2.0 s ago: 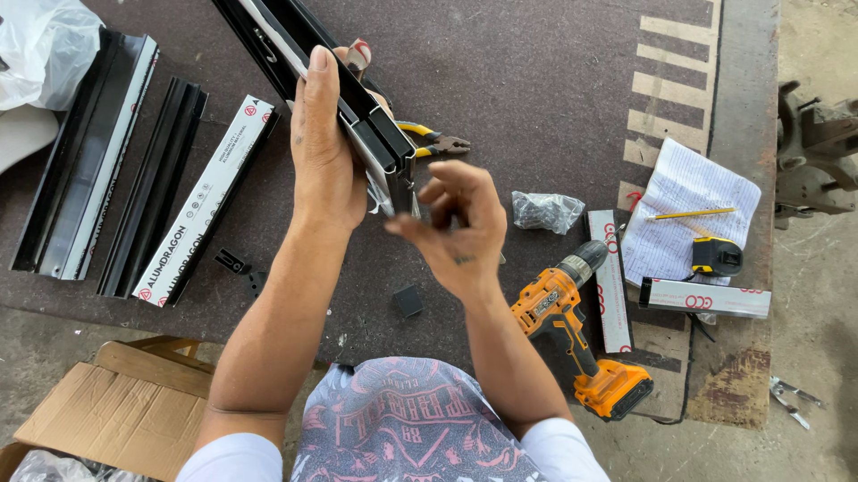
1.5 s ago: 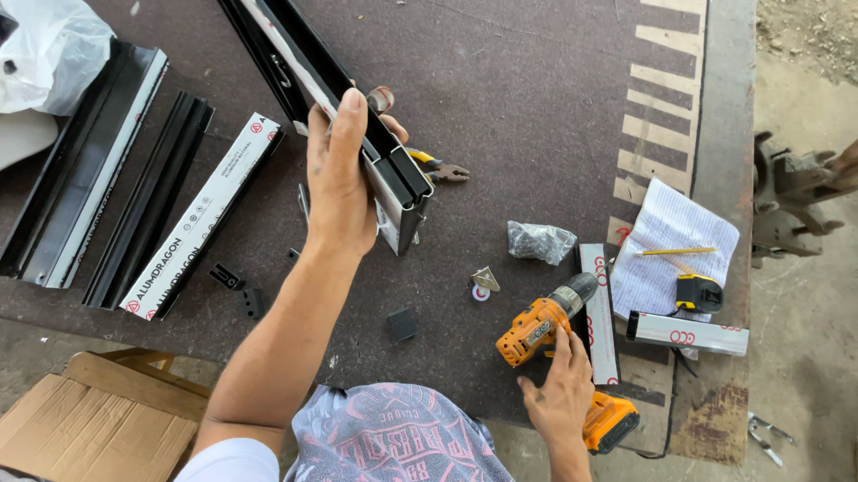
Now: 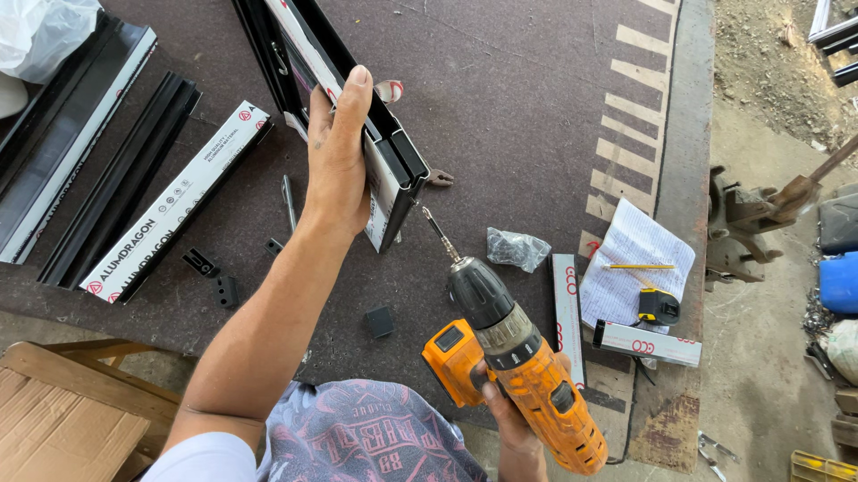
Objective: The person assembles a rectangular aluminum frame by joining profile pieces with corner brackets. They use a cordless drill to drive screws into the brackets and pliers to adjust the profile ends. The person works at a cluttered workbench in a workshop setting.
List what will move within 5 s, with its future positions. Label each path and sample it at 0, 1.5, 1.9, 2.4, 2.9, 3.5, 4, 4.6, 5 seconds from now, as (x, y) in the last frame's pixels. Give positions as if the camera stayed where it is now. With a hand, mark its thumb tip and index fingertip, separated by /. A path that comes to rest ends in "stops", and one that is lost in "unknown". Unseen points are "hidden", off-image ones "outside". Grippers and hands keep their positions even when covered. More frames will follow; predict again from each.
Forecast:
orange cordless drill: (516, 368) (506, 367) (514, 373) (509, 370) (512, 377) (468, 373) (433, 349) (476, 366) (447, 357)
black aluminum frame: (335, 87) (335, 89) (336, 88) (332, 92) (324, 90) (313, 90) (307, 88) (294, 71) (317, 77)
left hand: (359, 85)/(360, 75) (362, 91)/(353, 69) (363, 94)/(350, 70) (362, 94)/(357, 71) (353, 92)/(349, 71) (332, 86)/(350, 84) (326, 81)/(349, 79) (315, 71)/(343, 76) (332, 68)/(360, 82)
right hand: (487, 383)/(524, 355) (472, 380)/(503, 354) (481, 381)/(516, 356) (475, 380)/(515, 354) (485, 391)/(520, 376) (451, 371)/(489, 358) (418, 335)/(446, 332) (472, 375)/(494, 352) (452, 350)/(474, 341)

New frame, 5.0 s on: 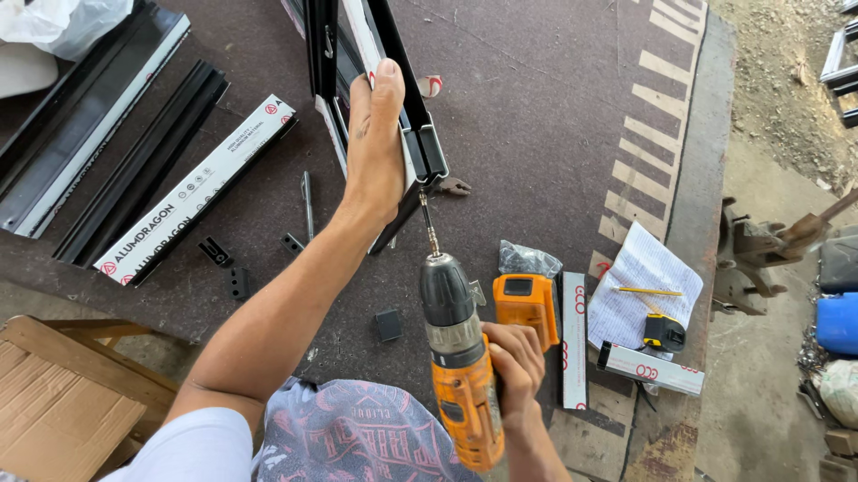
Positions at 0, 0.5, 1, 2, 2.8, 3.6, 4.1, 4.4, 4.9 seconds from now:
orange cordless drill: (466, 359) (458, 360) (501, 360) (497, 370) (470, 351) (472, 339) (533, 363) (512, 369) (517, 366)
left hand: (386, 66)/(404, 83) (376, 67)/(397, 79) (381, 71)/(400, 74) (379, 70)/(395, 73) (388, 72)/(395, 69) (405, 72)/(389, 65) (392, 70)/(389, 60) (391, 75)/(389, 62) (398, 81)/(385, 63)
right hand: (464, 354)/(490, 346) (448, 350)/(470, 339) (478, 375)/(508, 357) (475, 382)/(505, 364) (430, 354)/(439, 348) (422, 349)/(445, 317) (490, 379)/(532, 348) (481, 382)/(515, 367) (486, 379)/(524, 362)

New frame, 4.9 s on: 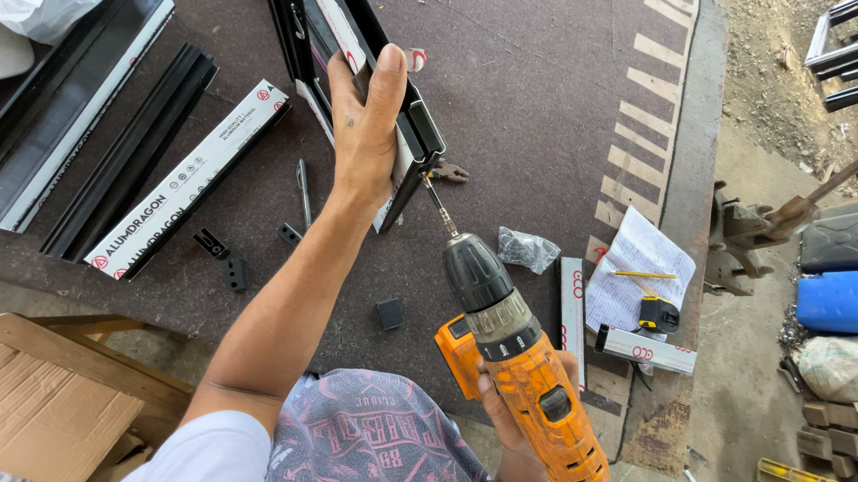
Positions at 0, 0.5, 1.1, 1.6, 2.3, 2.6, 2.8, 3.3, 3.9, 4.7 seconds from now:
orange cordless drill: (516, 359) (521, 361) (485, 338) (518, 341) stops
black aluminum frame: (354, 64) (356, 65) (370, 76) (371, 63) (366, 64) (370, 66) (368, 66) (376, 70) (371, 55) (399, 95)
left hand: (390, 69)/(375, 50) (393, 72)/(375, 45) (402, 74)/(384, 43) (411, 61)/(400, 50) (412, 64)/(400, 52) (413, 67)/(398, 54) (411, 68)/(399, 54) (400, 72)/(392, 57) (396, 67)/(396, 61) (394, 136)/(439, 101)
right hand: (485, 372)/(523, 354) (491, 378)/(520, 357) (483, 361)/(493, 313) (427, 191)/(448, 179) (428, 176)/(445, 181) (431, 183)/(447, 187) (431, 186)/(447, 190) (434, 177)/(452, 182) (429, 184)/(447, 177) (425, 167)/(441, 165)

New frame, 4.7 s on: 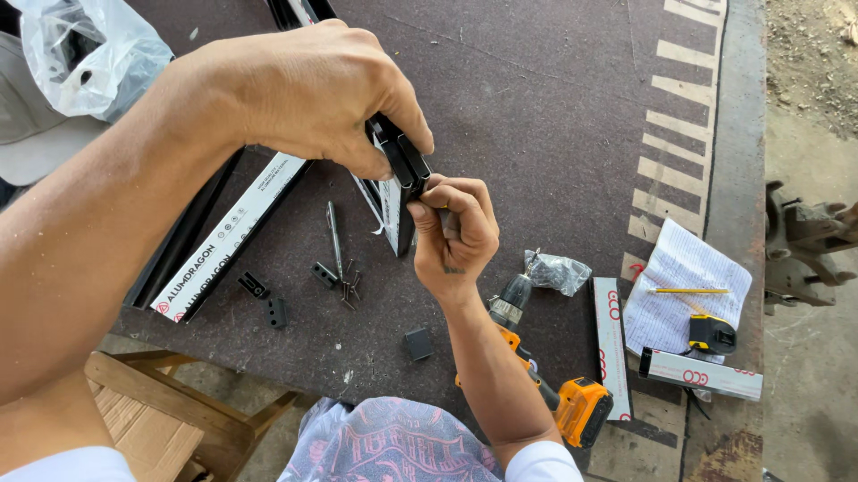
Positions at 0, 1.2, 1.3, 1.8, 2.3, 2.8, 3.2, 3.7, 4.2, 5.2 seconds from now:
orange cordless drill: (523, 361) (523, 361) (523, 361) (523, 361) (523, 361) (545, 352) (600, 368) (541, 352) (539, 349) (533, 345)
black aluminum frame: (375, 141) (397, 135) (397, 134) (392, 132) (402, 138) (398, 138) (391, 129) (387, 131) stops
left hand: (374, 177)/(414, 141) (399, 169)/(418, 140) (397, 172)/(416, 141) (391, 170)/(411, 143) (399, 169)/(415, 139) (391, 166)/(411, 137) (384, 161)/(407, 128) (381, 155)/(406, 126) (379, 157)/(404, 128) (393, 157)/(414, 106)
right hand: (412, 200)/(425, 197) (421, 195)/(433, 195) (422, 196)/(432, 196) (423, 207)/(434, 201) (502, 406)/(523, 328) (536, 380)/(549, 336) (528, 386)/(549, 348) (481, 372)/(513, 355) (481, 372)/(512, 350) (489, 355)/(523, 342)

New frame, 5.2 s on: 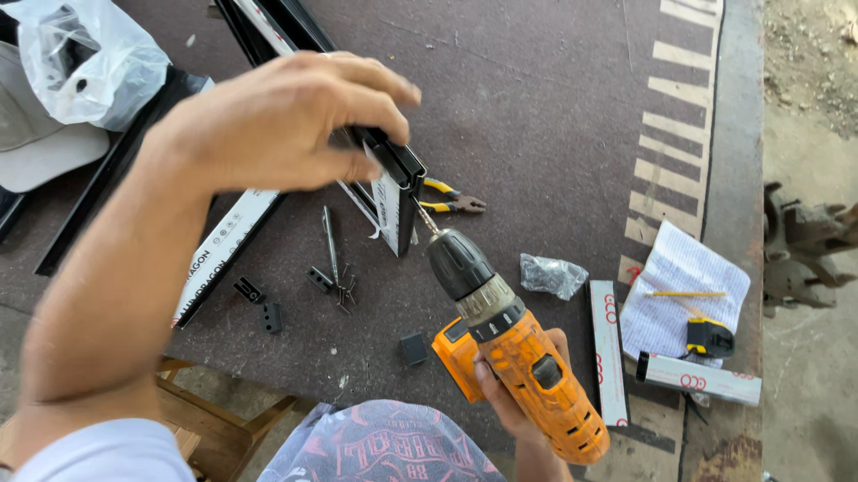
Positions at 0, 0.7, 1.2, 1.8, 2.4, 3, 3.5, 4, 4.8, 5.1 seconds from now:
orange cordless drill: (507, 345) (448, 360) (432, 380) (433, 376) (403, 381) (370, 386) (356, 394) (362, 404) (369, 426) (376, 427)
black aluminum frame: (369, 141) (292, 96) (342, 94) (353, 111) (359, 111) (353, 115) (359, 113) (362, 111) (364, 100) (365, 99)
left hand: (372, 161)/(389, 111) (340, 109)/(338, 98) (389, 128)/(370, 98) (400, 136)/(379, 101) (402, 138)/(383, 104) (394, 137)/(378, 104) (400, 137)/(385, 104) (403, 137)/(386, 101) stops
right hand: (480, 358)/(514, 345) (478, 376)/(507, 358) (462, 384)/(490, 361) (455, 359)/(464, 352) (451, 369)/(478, 348) (446, 368)/(473, 344) (450, 366)/(474, 343) (450, 367)/(475, 342) (457, 360)/(477, 341) (456, 363)/(478, 344)

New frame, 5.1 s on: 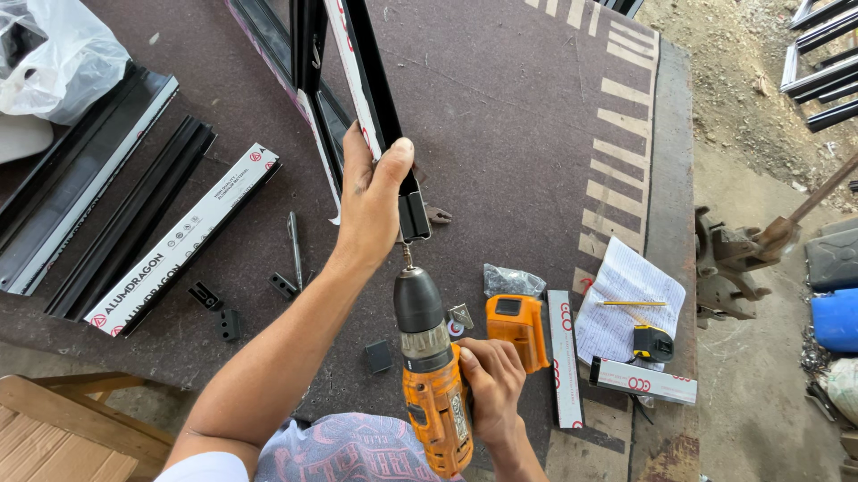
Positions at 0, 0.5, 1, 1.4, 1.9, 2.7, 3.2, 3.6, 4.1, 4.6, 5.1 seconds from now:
left hand: (405, 148)/(388, 118) (407, 149)/(389, 121) (408, 149)/(390, 120) (408, 148)/(393, 121) (407, 150)/(391, 121) (412, 153)/(402, 129) (413, 153)/(401, 129) (412, 150)/(399, 127) (411, 150)/(397, 125) (416, 151)/(404, 129) (415, 150)/(404, 132)
right hand: (440, 369)/(463, 348) (450, 364)/(466, 346) (451, 362)/(468, 344) (455, 362)/(469, 342) (458, 363)/(472, 346) (458, 368)/(474, 344) (459, 367)/(475, 348) stops

